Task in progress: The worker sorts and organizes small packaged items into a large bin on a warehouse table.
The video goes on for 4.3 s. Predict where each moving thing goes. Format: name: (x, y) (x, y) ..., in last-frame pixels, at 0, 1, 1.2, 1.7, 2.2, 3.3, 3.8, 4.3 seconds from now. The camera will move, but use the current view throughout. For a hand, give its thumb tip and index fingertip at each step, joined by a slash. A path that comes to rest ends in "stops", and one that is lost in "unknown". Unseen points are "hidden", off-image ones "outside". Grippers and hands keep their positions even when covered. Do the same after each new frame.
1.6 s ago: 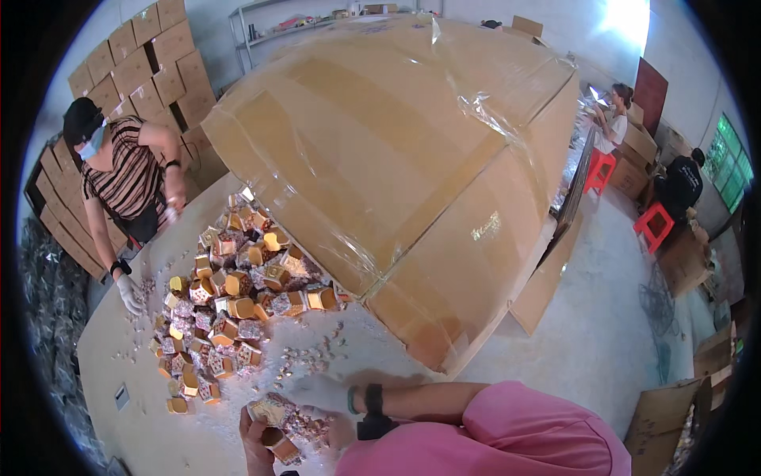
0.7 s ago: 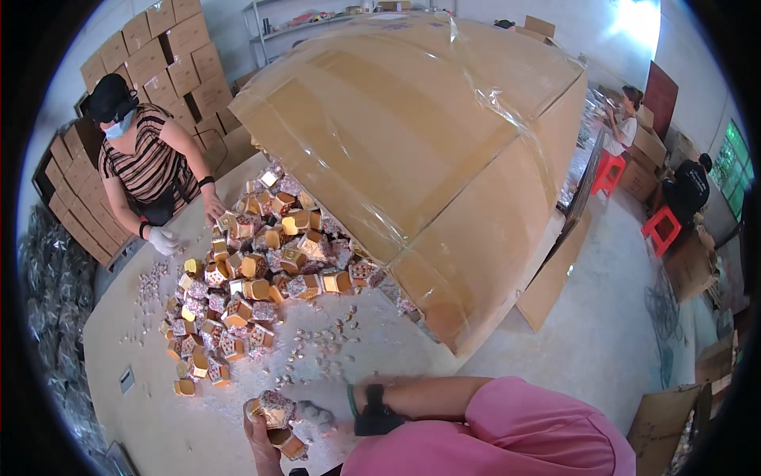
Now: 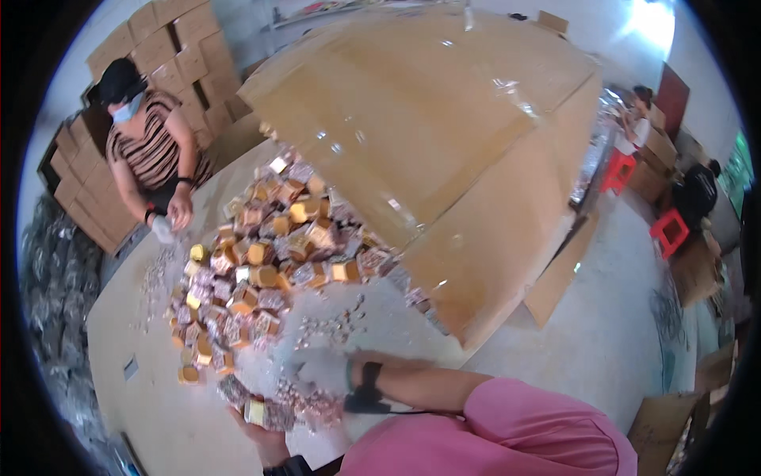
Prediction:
bunch of gingerbread house ornaments: (256, 405) (262, 417) (257, 425) outside hidden hidden hidden hidden
bunch of gingerbread house ornaments: hidden hidden hidden hidden hidden (232, 392) (217, 353) (204, 372)
left hand: (226, 407)/(245, 394) (247, 429)/(257, 410) (251, 432)/(255, 422) outside (261, 381)/(247, 376) (211, 380)/(216, 375) (214, 351)/(212, 335) (196, 366)/(191, 359)
right hand: (302, 381)/(294, 379) (277, 414)/(292, 420) (276, 423)/(287, 428) (297, 381)/(296, 385) (327, 359)/(331, 355) (340, 359)/(344, 361) (341, 358)/(343, 361) (330, 358)/(334, 361)

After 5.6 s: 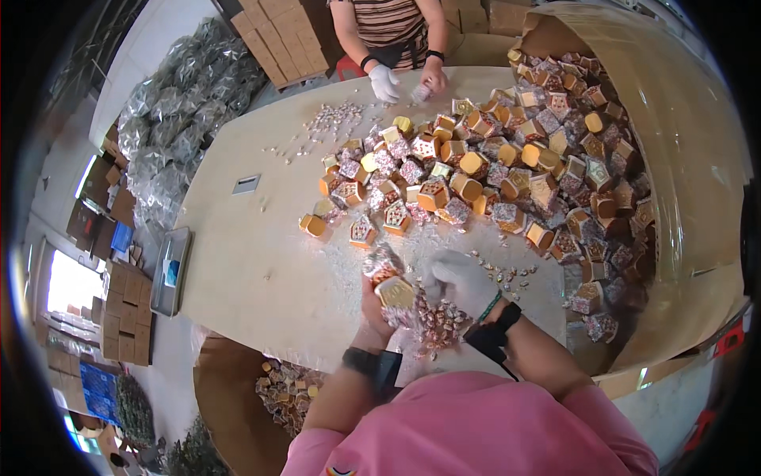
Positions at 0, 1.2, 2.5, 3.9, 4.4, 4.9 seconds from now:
bunch of gingerbread house ornaments: (390, 283) (266, 387) hidden hidden hidden hidden
bunch of gingerbread house ornaments: (363, 232) (363, 232) (371, 214) (388, 260) (384, 294) (400, 332)
left hand: (363, 274)/(388, 269) (254, 377)/(257, 375) (365, 229)/(366, 232) (351, 270)/(381, 259) (350, 291)/(376, 278) (384, 319)/(389, 322)
right hand: (433, 273)/(435, 284) (436, 312)/(434, 318) (457, 305)/(455, 312) (452, 276)/(455, 291) (423, 309)/(433, 317) (418, 297)/(426, 316)

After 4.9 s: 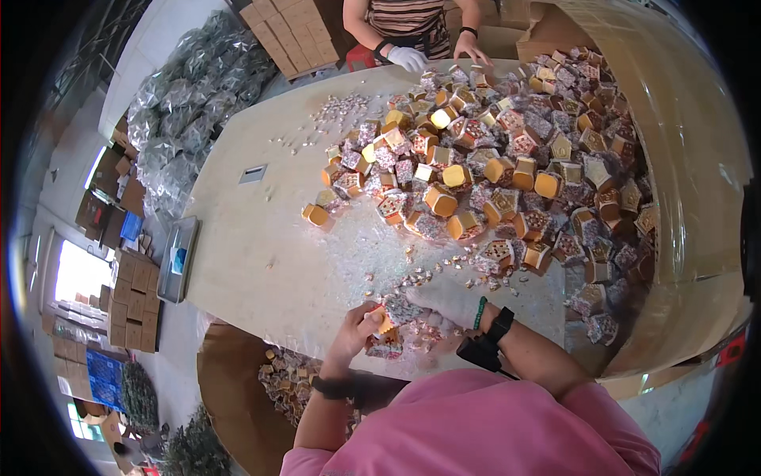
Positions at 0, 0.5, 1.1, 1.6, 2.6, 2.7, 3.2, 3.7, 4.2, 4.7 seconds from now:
bunch of gingerbread house ornaments: (389, 324) (383, 332) (263, 365) hidden hidden hidden hidden hidden hidden hidden
gingerbread house ornament: (315, 215) (315, 215) (315, 215) (315, 215) (345, 274) (353, 291) (383, 319) (386, 278) (395, 230) (408, 319)
gingerbread house ornament: (394, 207) (394, 207) (394, 207) (394, 207) (394, 207) (394, 207) (394, 207) (394, 207) (395, 200) (412, 284)
left hand: (376, 310)/(384, 313) (361, 308)/(391, 306) (257, 371)/(268, 366) (302, 266)/(298, 269) (334, 276)/(348, 267) (347, 289)/(360, 280) (370, 300)/(379, 299) (370, 258)/(376, 255) (388, 212)/(399, 214) (401, 292)/(400, 277)
right hand: (410, 290)/(419, 310) (415, 292)/(420, 316) (430, 279)/(428, 287) (445, 291)/(445, 290) (420, 283)/(423, 285) (409, 288)/(417, 295) (410, 300)/(413, 327) (443, 297)/(441, 299) (475, 274)/(473, 284) (438, 280)/(435, 299)

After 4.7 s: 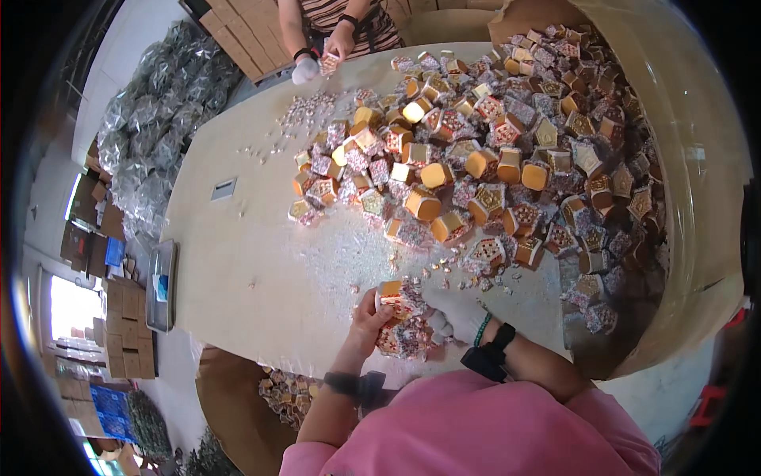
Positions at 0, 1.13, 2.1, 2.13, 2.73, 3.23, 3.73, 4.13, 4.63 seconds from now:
gingerbread house ornament: (401, 337) (394, 376) (399, 375) (399, 375) (401, 377) (364, 381) hidden hidden hidden
gingerbread house ornament: (401, 299) (388, 334) (395, 333) (395, 333) (400, 330) (340, 341) hidden hidden hidden
bunch of gingerbread house ornaments: hidden hidden hidden hidden (409, 232) (409, 232) (409, 232) (401, 229) (385, 230)
left hand: (390, 306)/(388, 288) (385, 337)/(382, 323) (373, 336)/(386, 318) (374, 336)/(386, 319) (406, 344)/(389, 320) (331, 353)/(348, 334) (282, 386)/(264, 382) (410, 254)/(418, 232) (396, 248)/(394, 221)
right hand: (428, 290)/(427, 309) (414, 306)/(416, 319) (417, 305)/(414, 314) (417, 305)/(414, 314) (431, 299)/(420, 304) (429, 294)/(427, 299) (433, 296)/(437, 295) (444, 299)/(448, 300) (449, 303)/(454, 307)

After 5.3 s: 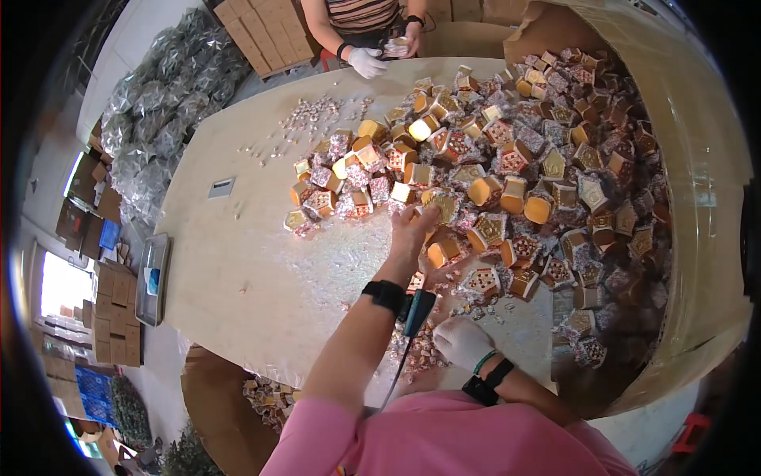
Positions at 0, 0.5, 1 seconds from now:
bunch of gingerbread house ornaments: (426, 214) (383, 254) (375, 315)
left hand: (432, 208)/(428, 208) (347, 248)/(384, 243) (336, 304)/(377, 303)
right hand: (436, 339)/(444, 339) (438, 325)/(444, 332) (419, 330)/(416, 322)

